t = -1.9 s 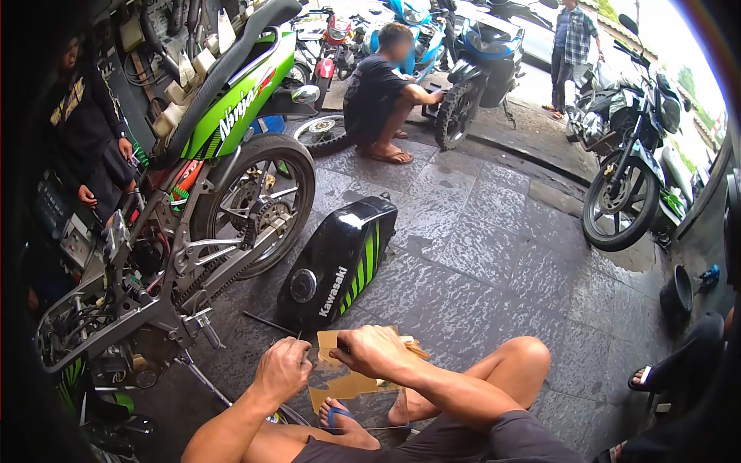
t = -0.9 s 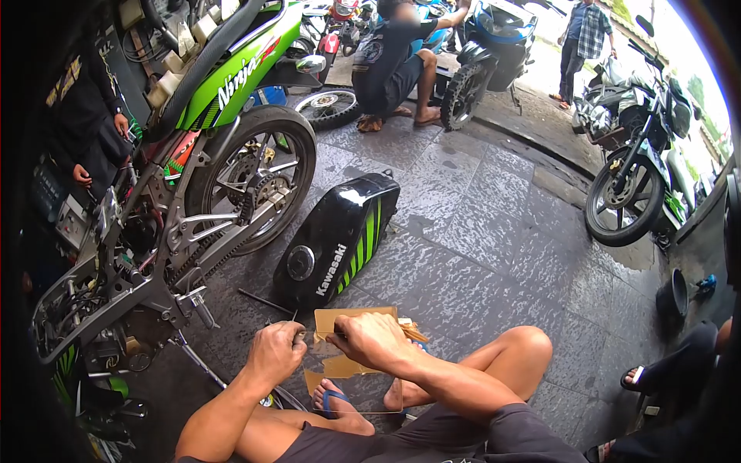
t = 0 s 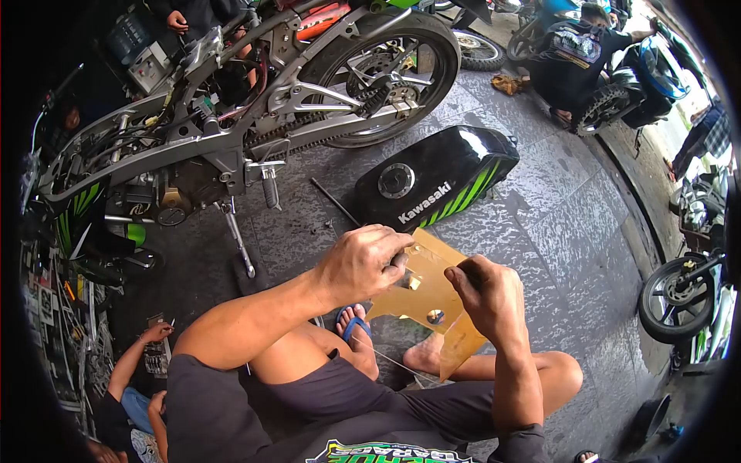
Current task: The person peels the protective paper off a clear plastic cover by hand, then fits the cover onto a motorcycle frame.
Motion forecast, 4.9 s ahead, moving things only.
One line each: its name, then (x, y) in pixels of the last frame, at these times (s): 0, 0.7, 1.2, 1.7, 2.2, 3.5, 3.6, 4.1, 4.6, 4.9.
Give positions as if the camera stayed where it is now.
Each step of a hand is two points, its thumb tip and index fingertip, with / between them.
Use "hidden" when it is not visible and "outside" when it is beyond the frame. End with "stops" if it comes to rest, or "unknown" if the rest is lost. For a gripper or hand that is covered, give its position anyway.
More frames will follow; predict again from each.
clear plastic cover with brown backing paper: (431, 303) (443, 330) (438, 331) (428, 327) (429, 325) (430, 332) (430, 332) (430, 340) (425, 342) (423, 342)
left hand: (400, 259)/(411, 239) (402, 275)/(414, 260) (402, 274)/(412, 260) (400, 264)/(413, 252) (403, 268)/(411, 257) (393, 256)/(398, 247) (401, 271)/(411, 260) (399, 285)/(413, 267) (394, 283)/(407, 268) (394, 285)/(405, 272)
right hand: (453, 271)/(464, 271) (450, 284)/(464, 289) (444, 286)/(459, 290) (447, 282)/(457, 283) (451, 284)/(462, 287) (451, 286)/(463, 290) (450, 285)/(463, 290) (444, 291)/(456, 293) (440, 289)/(451, 294) (438, 290)/(451, 296)

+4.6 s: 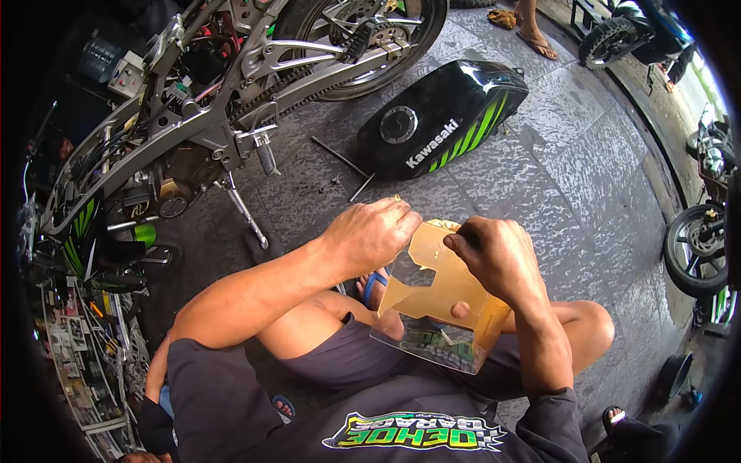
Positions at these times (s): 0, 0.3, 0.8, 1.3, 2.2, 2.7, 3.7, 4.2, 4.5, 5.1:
clear plastic cover with brown backing paper: (442, 299) (440, 299) (433, 294) (435, 289) (452, 254) (460, 249) (459, 250) (456, 233) (444, 225) (463, 228)
small torn strip of brown paper: hidden hidden hidden hidden hidden hidden (413, 215) (425, 206) (444, 236) (443, 244)
left hand: (401, 234)/(414, 216) (402, 237)/(412, 220) (408, 215)/(413, 206) (391, 184)/(378, 197) (409, 243)/(404, 218) (409, 239)/(414, 225) (390, 211)/(394, 216) (417, 212)/(421, 217) (445, 228)/(456, 222) (461, 200)/(452, 236)
right hand: (453, 237)/(468, 241) (452, 238)/(467, 243) (453, 238)/(467, 242) (456, 230)/(468, 235) (471, 220)/(479, 225) (483, 219)/(488, 223) (507, 197)/(497, 212) (501, 185)/(499, 209) (502, 171)/(504, 202) (491, 176)/(505, 203)

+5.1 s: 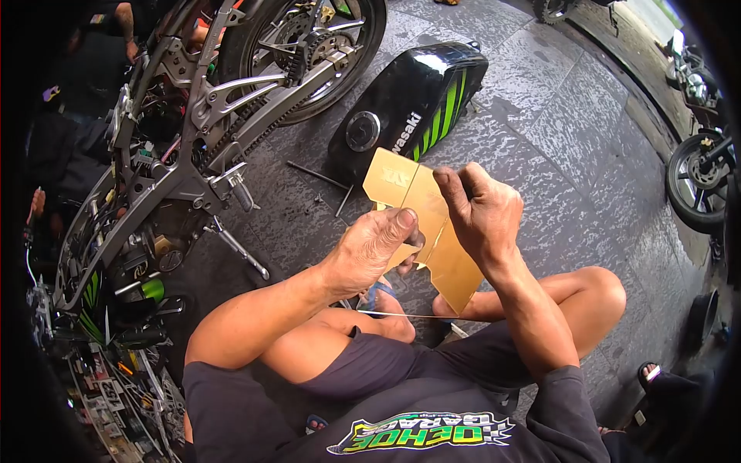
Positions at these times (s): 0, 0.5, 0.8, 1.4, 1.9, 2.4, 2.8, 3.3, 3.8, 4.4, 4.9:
clear plastic cover with brown backing paper: (423, 231) (424, 233) (424, 225) (431, 227) (428, 229) (441, 222) (440, 220) (474, 197) (445, 212) (410, 183) (418, 173)
small torn strip of brown paper: (402, 255) (399, 257) (397, 253) (398, 250) (395, 258) (404, 241) (402, 241) (374, 226) (370, 217) stops
left hand: (407, 207)/(414, 242) (416, 223)/(418, 244) (401, 205)/(427, 228) (408, 235)/(424, 240) (414, 243)/(422, 254) (384, 217)/(396, 224) (396, 208)/(415, 226) (368, 230)/(367, 229) (364, 184)/(355, 178) (332, 173)/(353, 181) (311, 184)/(323, 169)
right hand: (442, 170)/(467, 193) (433, 179)/(462, 198) (435, 173)/(465, 192) (454, 158)/(481, 187) (453, 161)/(479, 191) (477, 149)/(503, 184) (472, 148)/(493, 184) (557, 120)/(554, 165) (538, 128)/(530, 174) (520, 150)/(484, 153) (547, 149)/(510, 149)

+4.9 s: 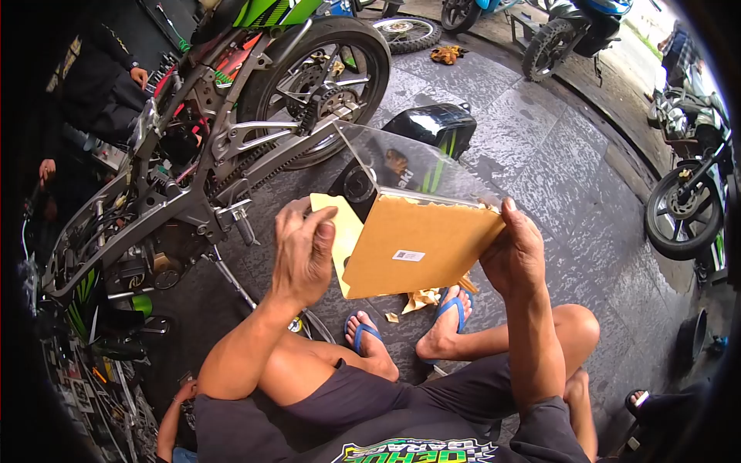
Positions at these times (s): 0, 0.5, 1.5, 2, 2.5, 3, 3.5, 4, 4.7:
clear plastic cover with brown backing paper: (411, 220) (384, 249) (400, 242) (402, 239) (442, 313) (437, 323) (436, 304) (432, 298) (388, 261)
large torn sheet of brown paper: (417, 247) (383, 278) (389, 264) (379, 257) (406, 342) (440, 341) (441, 339) (458, 402) (398, 323)
triangular scrap of brown paper: hidden hidden hidden hidden hidden hidden hidden (392, 322) (358, 306)
left hand: (329, 222)/(333, 212) (316, 202)/(376, 234) (317, 202)/(367, 212) (285, 194)/(339, 189) (319, 272)/(378, 273) (374, 300)/(420, 294) (394, 292)/(427, 295) (371, 281)/(400, 277) (323, 277)/(354, 255)
right hand: (514, 201)/(485, 202) (463, 223)/(441, 228) (461, 232)/(463, 214) (458, 234)/(466, 221) (471, 366)/(478, 356) (485, 327)/(471, 309) (477, 361)/(465, 347) (498, 429)/(496, 417) (446, 329)/(443, 312)

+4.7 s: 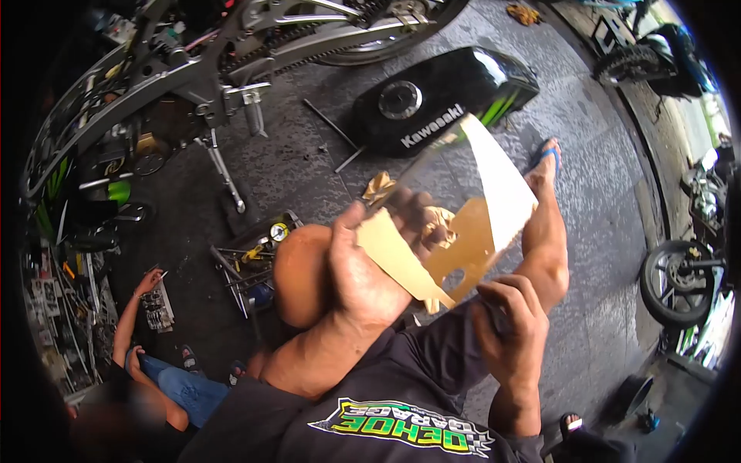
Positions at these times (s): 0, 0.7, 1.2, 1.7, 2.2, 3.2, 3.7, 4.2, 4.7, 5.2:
clear plastic cover with brown backing paper: (449, 211) (442, 197) (439, 183) (440, 185) (445, 189) (449, 226) (432, 218) (443, 220) (443, 219) (450, 224)
triangular scrap of brown paper: (394, 255) (400, 258) (400, 266) (404, 272) (425, 276) (440, 281) (436, 286) (437, 286) stops
left hand: (355, 204)/(406, 188) (353, 216)/(401, 193) (347, 238)/(402, 204) (346, 251)/(402, 209) (381, 284)/(428, 230) (413, 248)/(460, 231) (417, 255)/(460, 238) (419, 253)/(461, 237) (423, 262)/(469, 249) (422, 258)/(465, 241)
right hand: (479, 308)/(486, 290) (452, 297)/(466, 288) (453, 287)/(464, 281) (459, 286)/(466, 281) (455, 287)/(453, 295) (463, 265)/(472, 249) (455, 275)/(458, 259) (458, 274)/(463, 258) (460, 278)/(464, 265) (462, 274)/(468, 257)

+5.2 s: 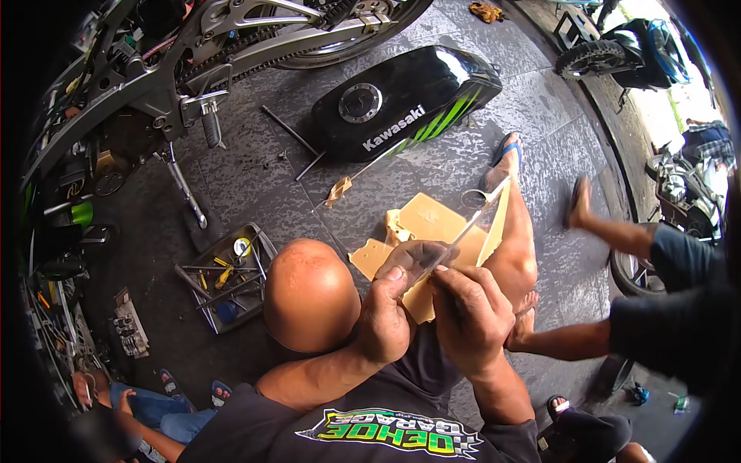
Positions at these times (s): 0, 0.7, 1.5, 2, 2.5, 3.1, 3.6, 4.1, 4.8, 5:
clear plastic cover with brown backing paper: (423, 234) (422, 238) (400, 200) (444, 227) (449, 219) (430, 209) (445, 211) stops
triangular scrap of brown paper: (419, 301) (418, 299) (478, 352) hidden hidden hidden hidden hidden hidden hidden
left hand: (397, 271)/(438, 250) (391, 250)/(440, 244) (289, 206)/(346, 182) (315, 222)/(385, 212) (374, 292)/(430, 268) (434, 350)/(451, 299) (391, 330)/(436, 297) (437, 369)/(455, 309) (396, 333)/(434, 294) (402, 341)/(439, 303)
right hand: (438, 284)/(444, 268) (422, 309)/(433, 297) (493, 351)/(498, 349) (534, 254)/(542, 236) (517, 224)/(532, 211) (536, 225)/(527, 226) (551, 233)/(534, 229) (565, 230)/(552, 226) (541, 239)/(540, 224) (541, 239)/(540, 229)

